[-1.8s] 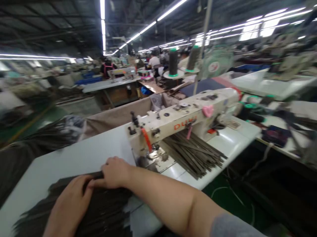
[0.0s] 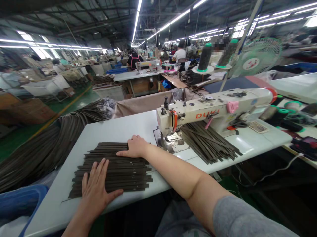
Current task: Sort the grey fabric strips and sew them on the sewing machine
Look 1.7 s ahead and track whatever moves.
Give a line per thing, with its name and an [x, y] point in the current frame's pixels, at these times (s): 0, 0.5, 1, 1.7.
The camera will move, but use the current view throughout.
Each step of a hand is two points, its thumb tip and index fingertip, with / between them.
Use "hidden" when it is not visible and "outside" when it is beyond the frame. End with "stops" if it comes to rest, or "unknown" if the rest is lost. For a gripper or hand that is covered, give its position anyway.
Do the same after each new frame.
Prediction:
stack of long dark grey fabric strips: [114, 169] [119, 157] [119, 155] [116, 153]
left hand: [119, 182]/[107, 161] [127, 166]/[111, 146] [130, 164]/[109, 145] [129, 163]/[105, 146]
right hand: [115, 155]/[129, 143] [115, 165]/[127, 150] [126, 161]/[128, 146] [127, 156]/[126, 145]

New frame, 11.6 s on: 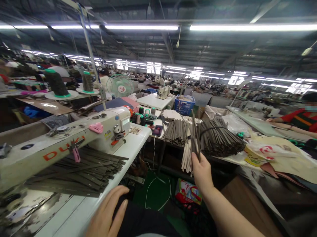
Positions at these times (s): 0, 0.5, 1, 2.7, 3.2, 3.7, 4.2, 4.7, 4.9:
small bunch of grey fabric strips: hidden [137, 201] [137, 202] [126, 202] [126, 204] [126, 202] stops
left hand: [122, 203]/[126, 190] [138, 181]/[140, 173] [140, 194]/[142, 177] [121, 184]/[136, 187] [123, 185]/[136, 187] [121, 186]/[136, 187] [125, 187]/[135, 195] [124, 187]/[136, 192] [121, 187]/[134, 188]

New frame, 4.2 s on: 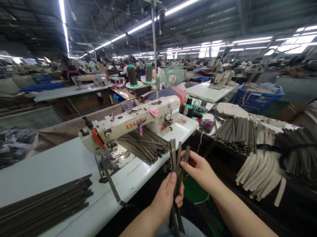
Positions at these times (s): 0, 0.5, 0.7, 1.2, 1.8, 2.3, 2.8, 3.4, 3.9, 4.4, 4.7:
left hand: [174, 171]/[181, 182] [172, 170]/[181, 180] [171, 169]/[180, 176] [175, 171]/[180, 180] [173, 172]/[180, 180] [175, 173]/[181, 182] [186, 184]/[185, 188] [180, 176]/[182, 186] [177, 176]/[179, 185] [177, 175]/[180, 186] [179, 177]/[181, 186]
right hand: [178, 162]/[179, 158] [180, 166]/[178, 158] [180, 165]/[178, 157] [173, 164]/[176, 160] [172, 165]/[177, 165] [172, 167]/[172, 162] [178, 170]/[178, 169] outside unknown

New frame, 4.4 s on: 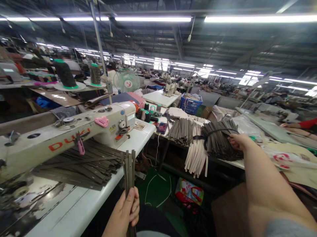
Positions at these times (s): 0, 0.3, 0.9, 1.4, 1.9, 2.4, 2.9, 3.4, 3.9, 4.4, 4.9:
small bunch of grey fabric strips: [130, 192] [131, 192] [126, 200] [110, 206] [105, 209] [105, 207] [106, 207] [106, 207] [108, 207] stops
small bunch of grey fabric strips: [232, 138] [232, 145] [197, 154] [136, 181] [131, 189] [130, 191] [133, 188] [132, 188] [131, 192] [129, 196] [132, 192]
left hand: [132, 187]/[138, 197] [134, 188]/[139, 196] [136, 192]/[140, 198] [122, 189]/[129, 187] [120, 188]/[123, 185] [115, 189]/[120, 190] [115, 188]/[119, 186] [119, 189]/[120, 190] [119, 190]/[124, 187] [120, 192]/[124, 201] [120, 190]/[126, 186]
right hand: [230, 126]/[227, 127] [230, 140]/[228, 142] [194, 142]/[196, 146] [132, 193]/[133, 197] [123, 207]/[126, 205] [126, 203]/[125, 201] [128, 202]/[129, 201] [129, 201]/[129, 206] [129, 205]/[127, 214] [127, 208]/[127, 219] [130, 205]/[127, 210]

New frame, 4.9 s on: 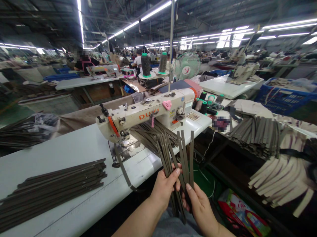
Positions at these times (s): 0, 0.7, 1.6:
left hand: [180, 167]/[180, 166] [179, 170]/[181, 174] [183, 172]/[186, 171]

